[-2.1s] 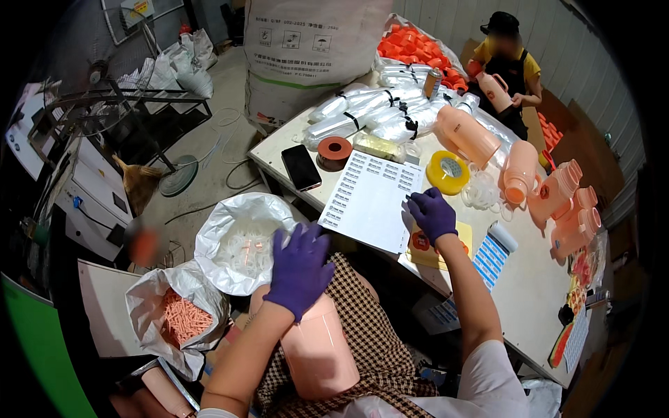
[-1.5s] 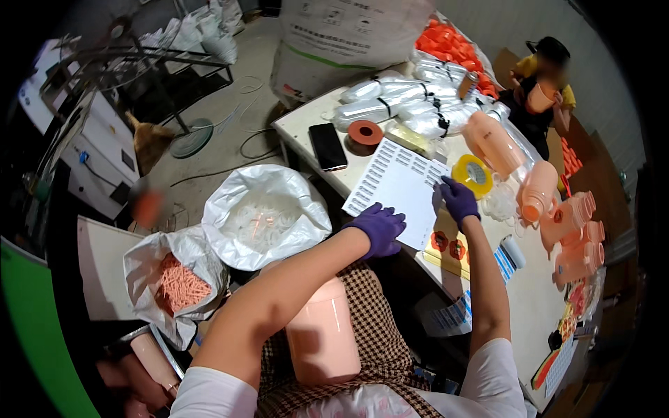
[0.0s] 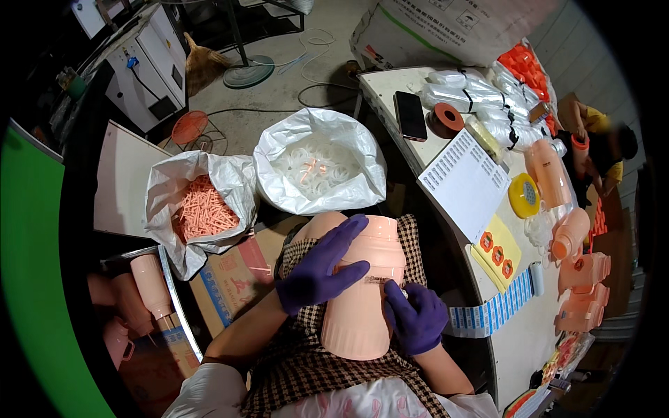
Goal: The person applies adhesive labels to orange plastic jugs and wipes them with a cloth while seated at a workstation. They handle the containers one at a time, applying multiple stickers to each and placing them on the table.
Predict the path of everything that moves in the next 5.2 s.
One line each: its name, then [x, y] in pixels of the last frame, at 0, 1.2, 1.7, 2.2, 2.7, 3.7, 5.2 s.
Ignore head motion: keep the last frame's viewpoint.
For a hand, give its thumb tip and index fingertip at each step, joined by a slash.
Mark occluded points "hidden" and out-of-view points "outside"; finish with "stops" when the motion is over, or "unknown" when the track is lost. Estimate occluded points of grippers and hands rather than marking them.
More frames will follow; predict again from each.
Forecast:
peach plastic jug: [362, 287] [422, 292] hidden hidden hidden [599, 163] hidden
peach plastic jug: [152, 285] [152, 285] [152, 285] [139, 298] [248, 289] [147, 204] [280, 244]
small wrapped-handle knife: [402, 294] hidden hidden hidden hidden [525, 262] [525, 262]
left hand: [363, 269]/[361, 222] [356, 302]/[359, 252] [152, 335]/[162, 330] [134, 311]/[139, 316] [280, 307]/[255, 277] [126, 208]/[93, 190] [330, 290]/[323, 246]
right hand: [390, 299]/[389, 282] [468, 263]/[460, 245] [452, 240]/[458, 214] [466, 235]/[467, 219] [304, 318]/[290, 302] [442, 252]/[444, 243] [314, 282]/[306, 276]

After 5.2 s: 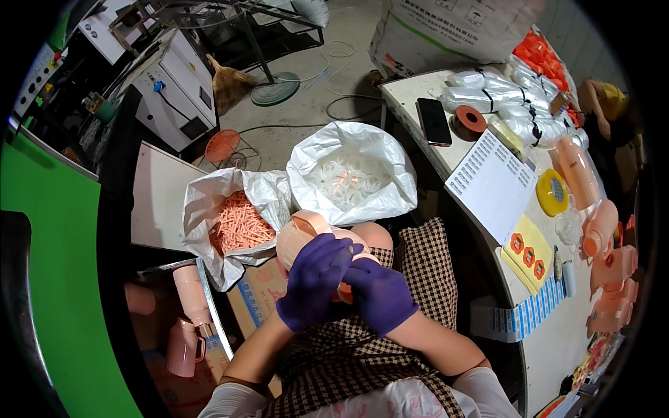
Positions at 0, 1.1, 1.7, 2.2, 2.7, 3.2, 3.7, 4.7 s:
peach plastic jug: [314, 251] [399, 262] [403, 265] [369, 270] [371, 269] [389, 279] [396, 267] [393, 298]
strip of blue labels: [535, 307] [517, 307] [524, 293] [542, 302] [546, 297] stops
small blue label: hidden hidden hidden hidden hidden [407, 244] [431, 221] [396, 346]
left hand: [363, 296]/[356, 252] [398, 349]/[412, 332] [374, 345]/[392, 352] [342, 333]/[360, 324] [347, 338]/[368, 335] [374, 344]/[402, 357] [337, 317]/[344, 296] [375, 234]/[388, 228]
right hand: [348, 288]/[340, 283] [557, 285]/[567, 277] [571, 270]/[574, 260] [535, 316]/[548, 306] [535, 319]/[541, 321] [423, 240]/[426, 237] [449, 224]/[442, 220] [513, 238]/[520, 233]

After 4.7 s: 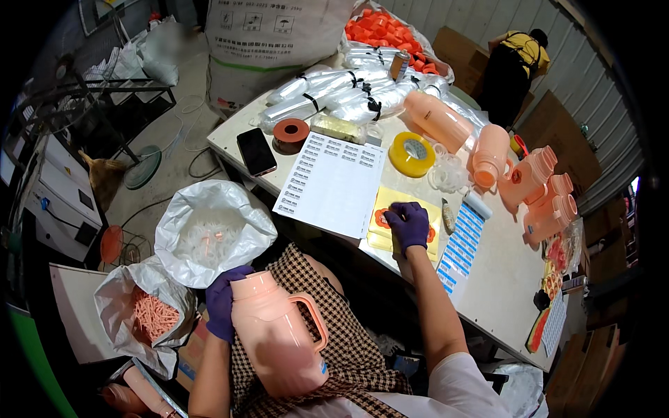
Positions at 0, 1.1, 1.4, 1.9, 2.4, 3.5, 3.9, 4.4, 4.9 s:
peach plastic jug: [276, 334] [280, 334] [280, 334] [280, 334] [280, 334] [274, 336] [256, 347] [277, 340] [269, 331]
small wrapped-handle knife: [448, 216] [431, 252] [428, 248] [431, 250] [476, 224] [311, 359] [348, 362] [354, 237] [339, 162]
orange flower sticker: [430, 234] [430, 234] [430, 234] [430, 231] hidden [275, 347] [283, 356] hidden hidden
left hand: [237, 285]/[246, 274] [403, 261]/[412, 235] [401, 261]/[412, 236] [402, 264]/[417, 240] [393, 222]/[401, 190] [256, 268]/[245, 281] [239, 281]/[242, 280] [283, 262]/[267, 278] [277, 263]/[258, 280]
right hand: [386, 218]/[393, 209] [425, 257]/[428, 247] [425, 253]/[429, 244] [428, 251]/[430, 243] [470, 243]/[477, 224] [312, 362]/[291, 352] [348, 370]/[329, 335] [359, 243]/[360, 228] [337, 163]/[340, 159]

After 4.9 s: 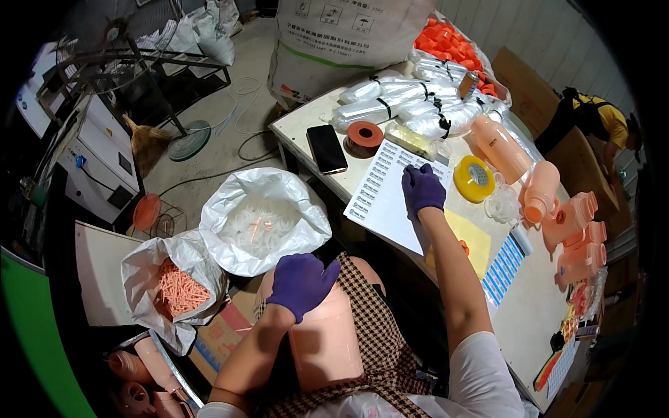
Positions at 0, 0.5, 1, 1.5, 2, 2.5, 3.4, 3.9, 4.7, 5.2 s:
peach plastic jug: [324, 334] [308, 338] [306, 355] [308, 348] [380, 332] hidden hidden [531, 134] [531, 134] hidden
peach plastic jug: [157, 365] [157, 365] [157, 365] [157, 365] [157, 365] [157, 365] [173, 377] [236, 335] [213, 323] [243, 330]
small wrapped-handle knife: [410, 173] [381, 321] [351, 331] [457, 273] hidden hidden hidden [497, 259] stops
left hand: [338, 266]/[313, 279] [299, 301]/[301, 271] [306, 306]/[313, 274] [313, 317]/[291, 273] [322, 340]/[319, 288] [181, 396]/[189, 398] [194, 388]/[158, 369] [275, 366]/[271, 336] [218, 353]/[197, 309] [258, 355]/[239, 310]
right hand: [406, 174]/[408, 170] [369, 332]/[359, 318] [347, 341]/[333, 331] [456, 288]/[449, 262] [413, 289]/[408, 265] [473, 219]/[469, 207] [317, 342]/[296, 336] [272, 356]/[267, 353] [502, 213]/[504, 207] [402, 268]/[396, 261]

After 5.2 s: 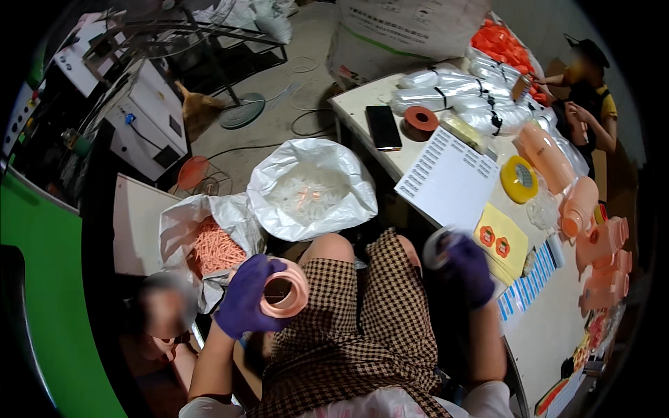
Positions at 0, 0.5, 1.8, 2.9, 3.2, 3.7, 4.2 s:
peach plastic jug: [278, 289] [268, 298] [272, 279] [335, 278] [346, 284] [359, 287] [354, 285]
translucent plastic ring: [439, 249] [341, 305] hidden hidden hidden hidden hidden
left hand: [289, 316]/[279, 267] [277, 321]/[257, 273] [310, 312]/[304, 265] [343, 361]/[369, 364] [348, 354]/[373, 367] [359, 360]/[385, 360] [354, 363]/[377, 361]
right hand: [445, 249]/[439, 242] [354, 321]/[356, 311] [281, 310]/[286, 299] [506, 307]/[514, 306] [495, 308]/[500, 308] [365, 249]/[370, 246] [355, 240]/[364, 209]

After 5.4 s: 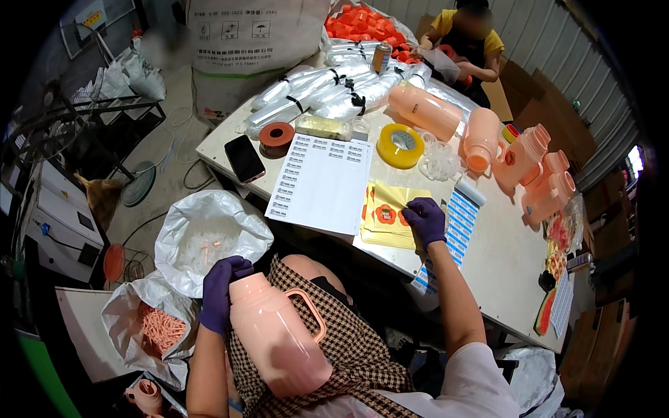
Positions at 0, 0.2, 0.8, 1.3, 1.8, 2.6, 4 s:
small wrapped-handle knife: [443, 218] [443, 218] [443, 218] [443, 218] [443, 218] [443, 218] [453, 206]
yellow sheet of flower stickers: [397, 212] [397, 214] [399, 213] [398, 212] [402, 213] [409, 194] [409, 194]
orange flower sticker: [406, 217] [406, 217] [405, 218] [404, 215] [409, 221] [282, 366] hidden
left hand: [227, 264]/[238, 260] [229, 274]/[238, 265] [233, 277]/[241, 271] [234, 277]/[242, 271] [235, 277]/[244, 272] [249, 281]/[252, 273] [286, 265]/[275, 268]
right hand: [405, 213]/[410, 208] [406, 215]/[409, 205] [407, 214]/[413, 203] [409, 210]/[413, 207] [416, 211]/[417, 209] [307, 343]/[293, 302] [450, 212]/[463, 198]

